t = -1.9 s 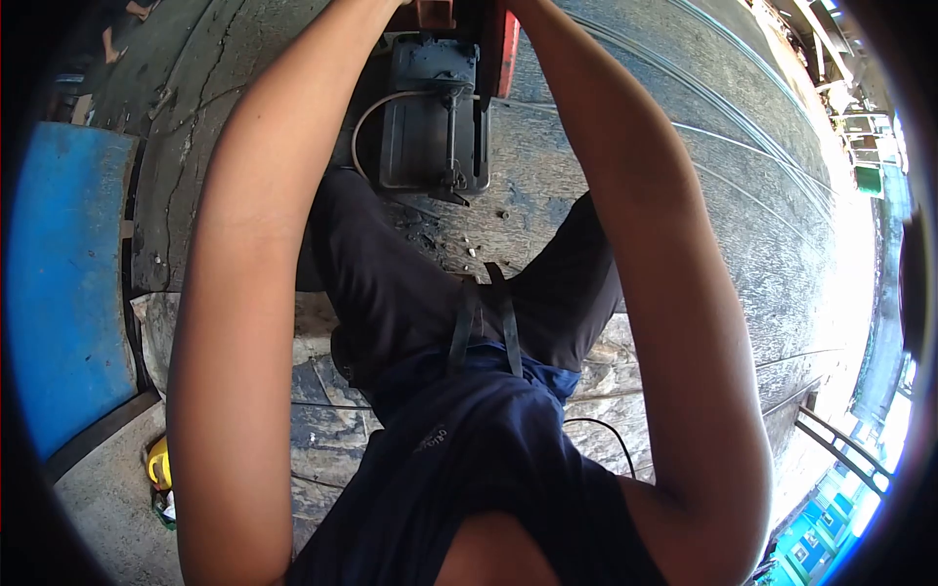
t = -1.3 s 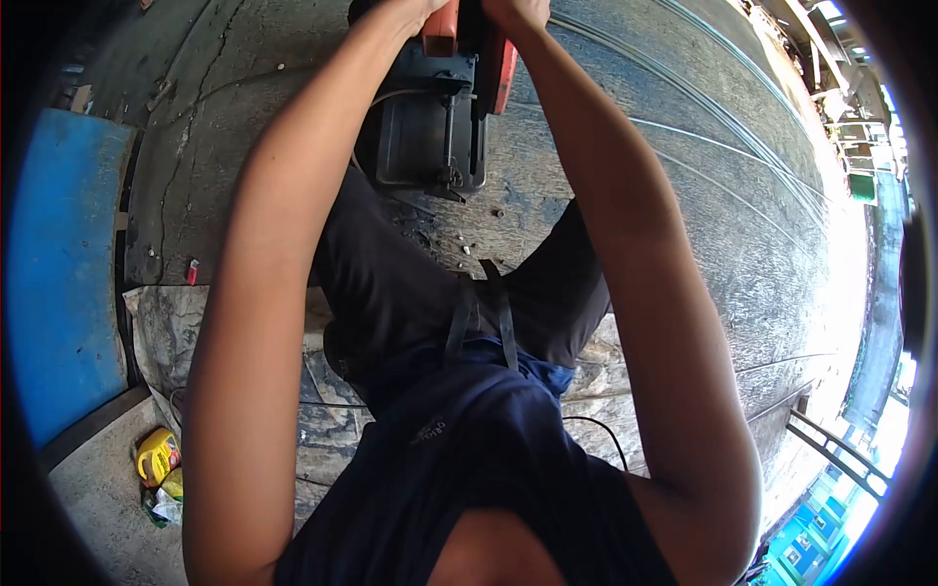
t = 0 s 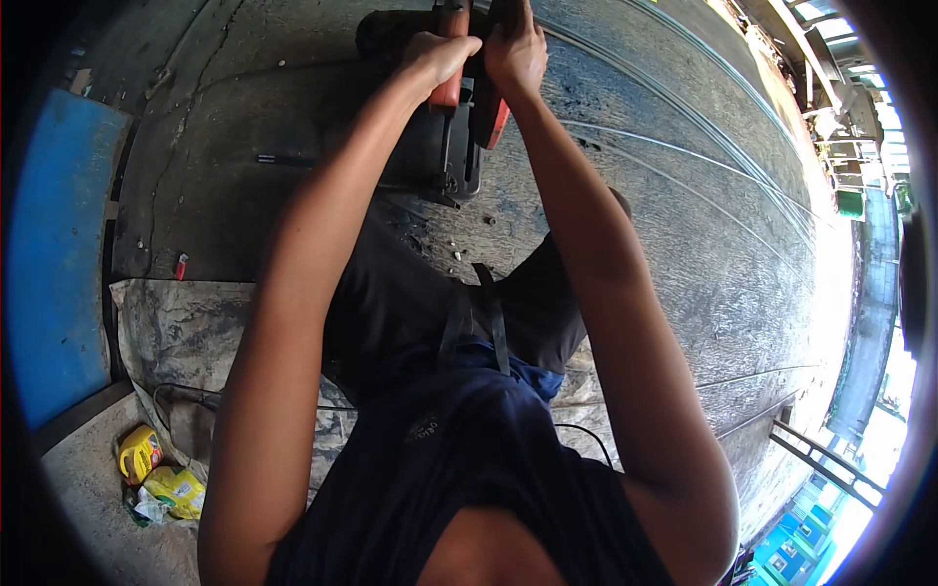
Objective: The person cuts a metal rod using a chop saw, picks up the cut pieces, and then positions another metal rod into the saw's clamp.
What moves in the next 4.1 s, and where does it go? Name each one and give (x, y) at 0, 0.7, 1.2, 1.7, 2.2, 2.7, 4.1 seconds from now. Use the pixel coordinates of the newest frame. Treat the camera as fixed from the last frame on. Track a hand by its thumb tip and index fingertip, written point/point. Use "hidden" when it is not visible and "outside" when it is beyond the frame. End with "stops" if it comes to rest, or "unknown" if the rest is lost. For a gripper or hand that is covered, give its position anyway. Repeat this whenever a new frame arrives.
left hand: (477, 49)/(458, 63) (476, 60)/(454, 77) (473, 65)/(454, 83) (470, 75)/(453, 88) (471, 76)/(453, 91) stops
right hand: (510, 16)/outside (508, 30)/outside (507, 35)/(527, 1) (505, 39)/(524, 10) (496, 36)/outside (492, 46)/(520, 7) (496, 46)/(521, 15)

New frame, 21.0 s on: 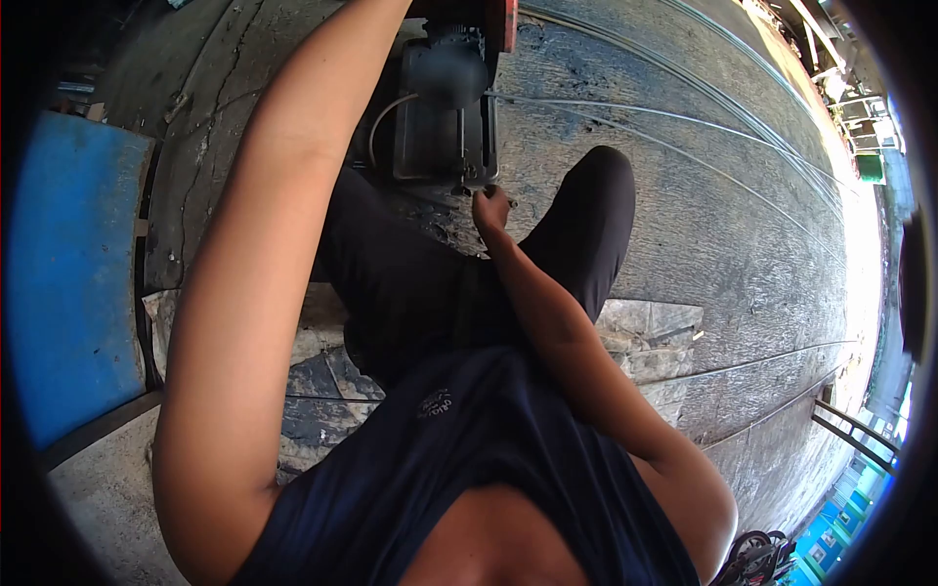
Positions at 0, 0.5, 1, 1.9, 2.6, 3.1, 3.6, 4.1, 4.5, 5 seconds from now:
red and black chop saw: hidden hidden (443, 59) (454, 39) stops
U-shaped bent metal rod: (371, 139) (371, 139) (371, 139) (361, 158) (319, 216) (284, 222) (229, 157) (164, 141) (164, 132) (179, 146)

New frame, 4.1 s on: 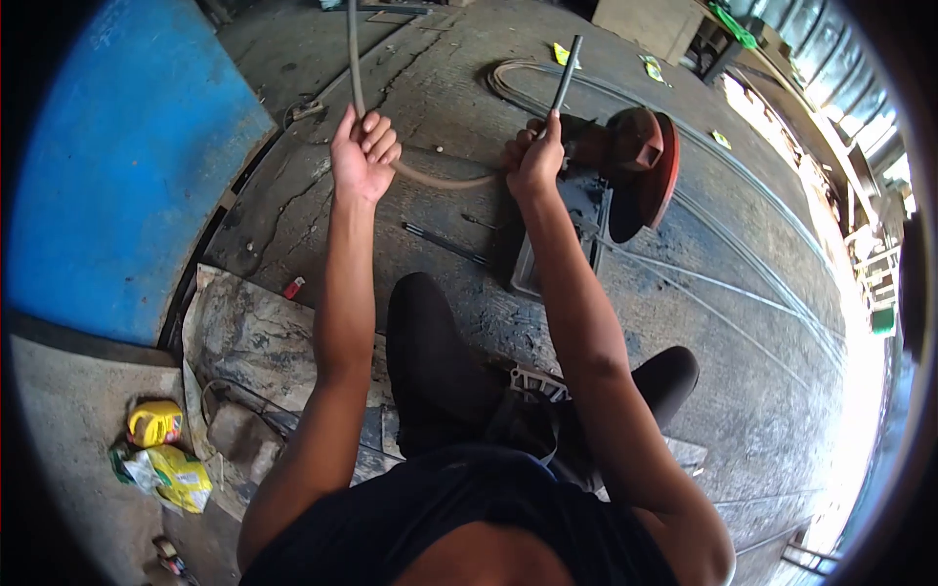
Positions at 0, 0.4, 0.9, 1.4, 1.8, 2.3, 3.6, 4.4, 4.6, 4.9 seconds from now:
U-shaped bent metal rod: (447, 185) (441, 173) (416, 183) (382, 264) (362, 296) (326, 285) hidden hidden hidden hidden
left hand: (355, 104)/(369, 129) (341, 104)/(365, 134) (323, 149)/(344, 173) (307, 257)/(326, 263) (303, 305)/(317, 306) (278, 305)/(291, 301) (529, 118)/(536, 111) (673, 154)/(674, 143) stops
right hand: (557, 114)/(533, 132) (528, 97)/(506, 112) (491, 116)/(491, 141) (399, 207)/(405, 207) (356, 244)/(368, 244) (329, 248)/(331, 249) (478, 233)/(477, 233) (496, 271)/(499, 267) (503, 266)/(501, 261) (517, 282)/(507, 274)

